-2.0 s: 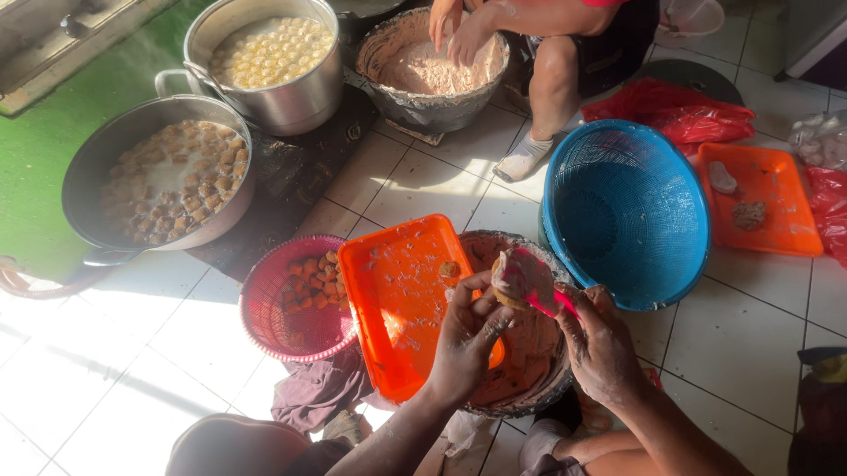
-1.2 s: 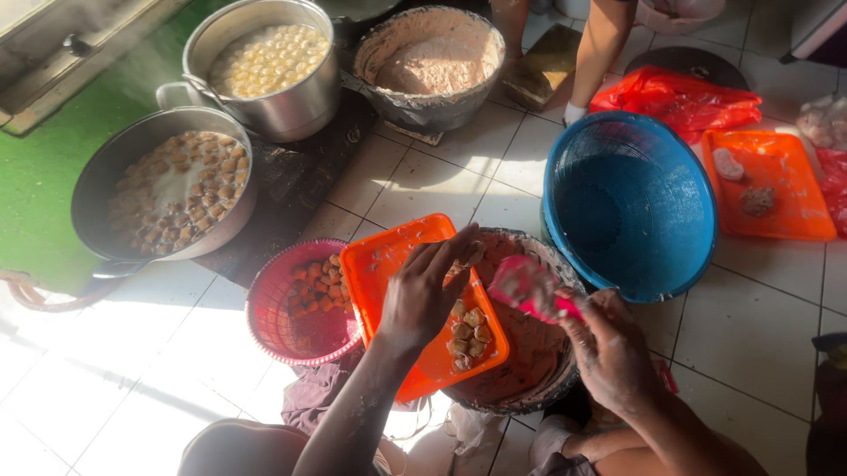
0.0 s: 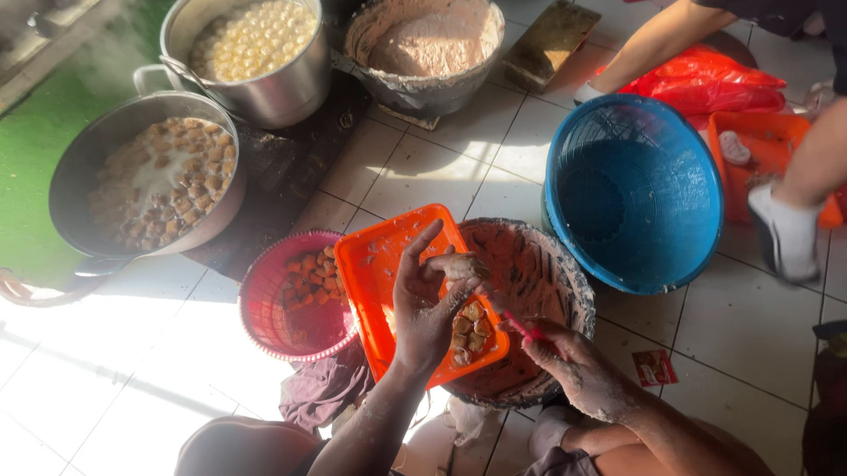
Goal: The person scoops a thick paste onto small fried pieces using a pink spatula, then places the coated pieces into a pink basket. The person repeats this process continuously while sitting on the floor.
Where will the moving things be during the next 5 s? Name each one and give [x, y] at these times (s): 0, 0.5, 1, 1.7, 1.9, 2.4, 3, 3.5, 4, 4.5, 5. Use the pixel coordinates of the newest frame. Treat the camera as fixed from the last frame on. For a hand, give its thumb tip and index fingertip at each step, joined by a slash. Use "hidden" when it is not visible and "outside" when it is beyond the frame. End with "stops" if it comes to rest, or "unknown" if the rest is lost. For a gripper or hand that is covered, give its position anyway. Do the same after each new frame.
pink spatula: [510, 317] [554, 270] [549, 266] [530, 373] [526, 397] [594, 279] [541, 253] [547, 246] [541, 272] [538, 286] [536, 280]
small fried tofu piece: [458, 266] [417, 286] [430, 271] stops
small fried tofu piece: hidden hidden hidden hidden hidden hidden [503, 302] [498, 314] [482, 273] [491, 277] [447, 274]
left hand: [476, 281]/[436, 221] [428, 281]/[413, 266] [312, 298]/[300, 282] [307, 321]/[283, 320] [297, 316]/[295, 328] [307, 267]/[300, 250] [502, 319]/[495, 291] [491, 316]/[503, 305] [479, 288]/[497, 268] [498, 307]/[495, 268] [468, 285]/[451, 263]
right hand: [528, 340]/[509, 335] [566, 299]/[534, 309] [556, 301]/[549, 298] [555, 386]/[560, 390] [554, 396]/[555, 400] [596, 326]/[595, 329] [517, 311]/[517, 298] [529, 302]/[524, 297] [550, 309]/[529, 316] [548, 306]/[547, 288] [567, 303]/[570, 279]

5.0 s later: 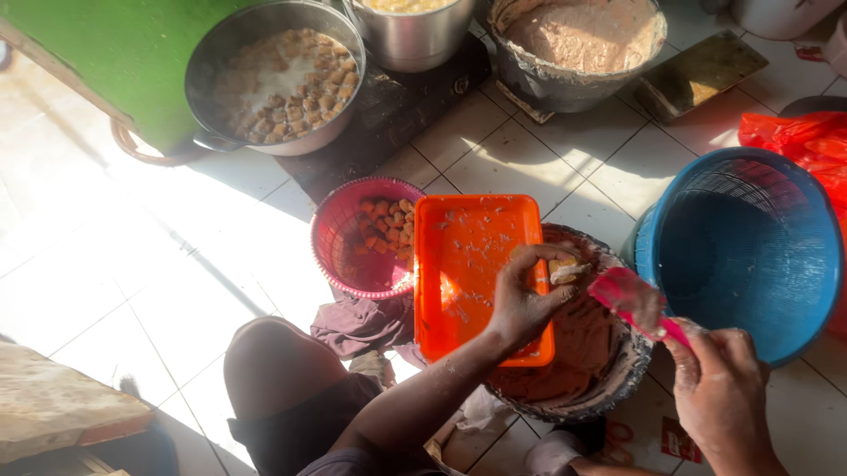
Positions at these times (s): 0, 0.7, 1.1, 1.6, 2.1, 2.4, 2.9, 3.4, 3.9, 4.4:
pink spatula: [641, 309] [613, 320] [561, 338] [635, 291] [603, 370] [610, 399] [622, 452] [645, 399] [678, 303] [630, 290]
small fried tofu piece: [565, 271] [574, 288] [545, 272] [494, 295] [496, 303] stops
small fried tofu piece: hidden hidden hidden hidden hidden hidden hidden hidden [404, 201] [593, 331]
left hand: [582, 288]/[572, 263] [569, 301]/[575, 270] [566, 293]/[560, 259] [502, 300]/[499, 284] [430, 254]/[432, 245] [417, 252]/[417, 241] [357, 248]/[350, 244] [423, 273]/[412, 272] [407, 211]/[409, 204] [596, 330]/[612, 312]
right hand: [668, 342]/[679, 321] [619, 353]/[609, 343] [589, 361]/[572, 351] [636, 333]/[615, 324] [633, 384]/[626, 371] [588, 411]/[588, 415] [653, 457]/[653, 460] [652, 422]/[649, 423] [639, 341]/[636, 345] [600, 344]/[604, 330]

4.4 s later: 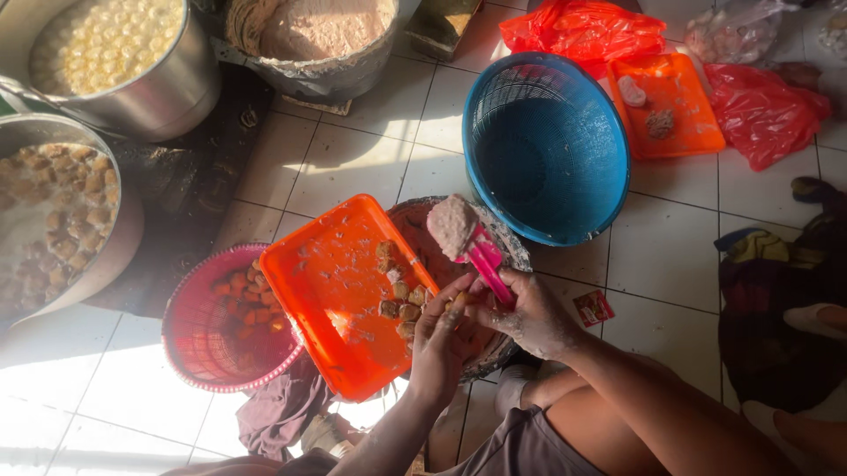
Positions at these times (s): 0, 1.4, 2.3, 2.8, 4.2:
pink spatula: [474, 247] [498, 254] [467, 271] [473, 310] [514, 361]
small fried tofu piece: [459, 303] [459, 253] [431, 254] [415, 255] [417, 277]
left hand: [456, 305]/[468, 276] [453, 300]/[424, 228] [428, 268]/[418, 247] [429, 273]/[416, 253] [281, 303]/[276, 303]
right hand: [471, 310]/[471, 294] [520, 276]/[512, 261] [508, 291]/[500, 277] [493, 317]/[482, 327] [539, 355]/[541, 358]

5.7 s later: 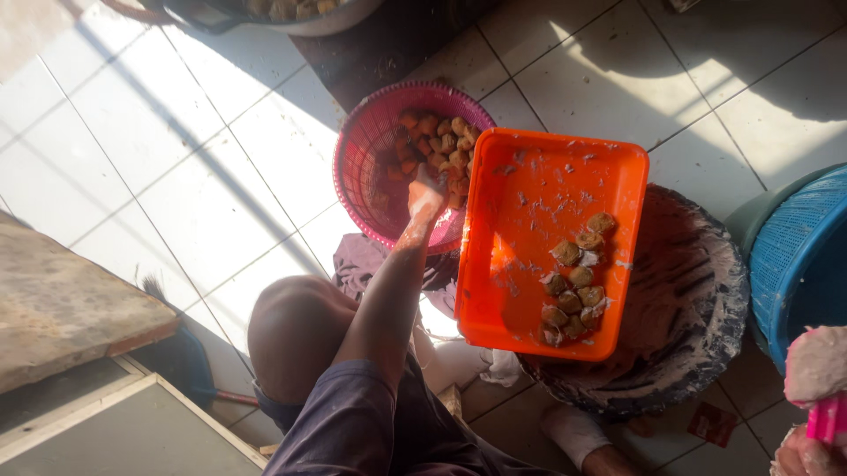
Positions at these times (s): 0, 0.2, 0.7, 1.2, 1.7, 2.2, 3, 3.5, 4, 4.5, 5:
pink spatula: [823, 390] [766, 372] outside outside outside [829, 417] outside [755, 407] [768, 399] outside [662, 375]
small fried tofu piece: hidden [449, 140] [722, 387] [725, 392] [735, 333] [765, 394] [747, 346] [741, 370] [703, 292] [586, 239] [575, 248]
left hand: [444, 172]/[433, 170] [454, 149]/[449, 153] [743, 419]/[743, 405] [741, 421]/[753, 409] [772, 368]/[755, 353] [835, 465]/outside [784, 405]/[807, 376] [793, 437]/[811, 405] [728, 348]/[738, 307] [599, 259]/[602, 225] [426, 184]/[418, 167]
right hand: [764, 405]/[768, 400] [723, 392]/[737, 383] [772, 416]/[777, 400] [788, 437]/[793, 417] outside/[762, 417] [841, 472]/[816, 433] outside/[845, 448] [771, 457]/[722, 432] [777, 437]/[725, 431] outside/[790, 431] [698, 399]/[691, 395]

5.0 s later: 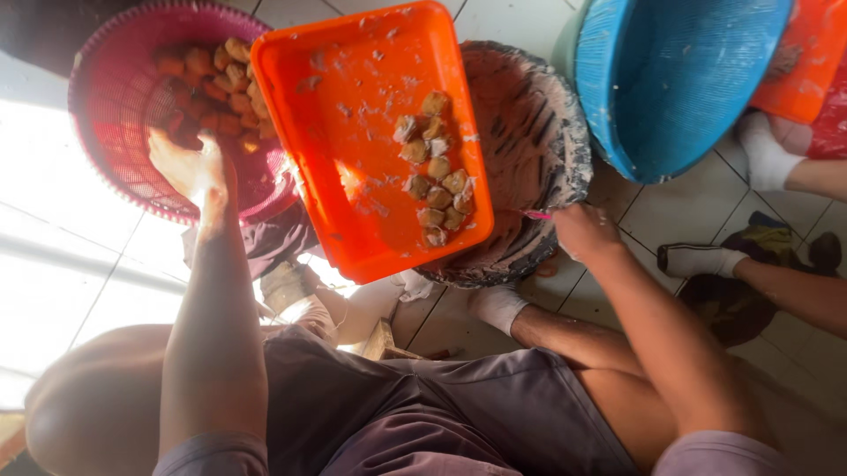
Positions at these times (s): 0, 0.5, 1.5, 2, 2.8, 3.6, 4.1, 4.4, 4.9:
pink spatula: [535, 214] [493, 263] [573, 243] [656, 172] [696, 168] [657, 222] [675, 240] [672, 219] [593, 218]
small fried tofu piece: hidden hidden hidden [210, 89] [597, 262] [631, 246] [595, 220] [570, 231] [555, 237]
left hand: [203, 125]/[177, 108] [216, 129]/[191, 116] [259, 117]/[236, 105] [220, 89]/[189, 81] [605, 287]/[607, 269] [629, 317]/[606, 179] [614, 278]/[627, 192] [605, 272]/[613, 223] [608, 273]/[594, 223]
right hand: [567, 220]/[563, 220] [532, 267]/[521, 267] [581, 281]/[570, 276] [628, 207]/[615, 217] [640, 264]/[639, 252] [680, 282]/[658, 243] [701, 275]/[728, 251] [707, 268]/[707, 236] [633, 264]/[601, 243]

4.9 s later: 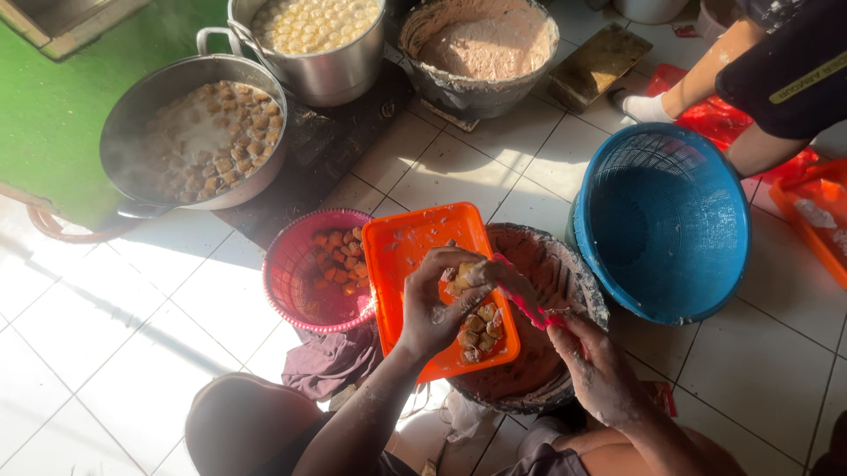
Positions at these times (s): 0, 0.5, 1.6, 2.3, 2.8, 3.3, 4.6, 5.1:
pink spatula: [525, 296] [569, 271] hidden [552, 347] [616, 286] [599, 285] [593, 298] [564, 302]
small fried tofu piece: [467, 276] [441, 268] [439, 277] [439, 277] [439, 277] [439, 277] hidden hidden
small fried tofu piece: hidden hidden hidden hidden [561, 354] [548, 313] [511, 282] [512, 283]
left hand: [490, 288]/[478, 262] [448, 272]/[442, 263] [323, 311]/[316, 312] [331, 232]/[325, 230] [575, 361]/[560, 344] [532, 314]/[535, 311] [522, 302]/[515, 272] [507, 299]/[507, 268]
right hand: [555, 325]/[540, 318] [592, 306]/[564, 328] [590, 370]/[595, 369] [574, 380]/[569, 386] [582, 347]/[591, 337] [578, 332]/[574, 333] [613, 324]/[617, 306] [578, 330]/[568, 314]

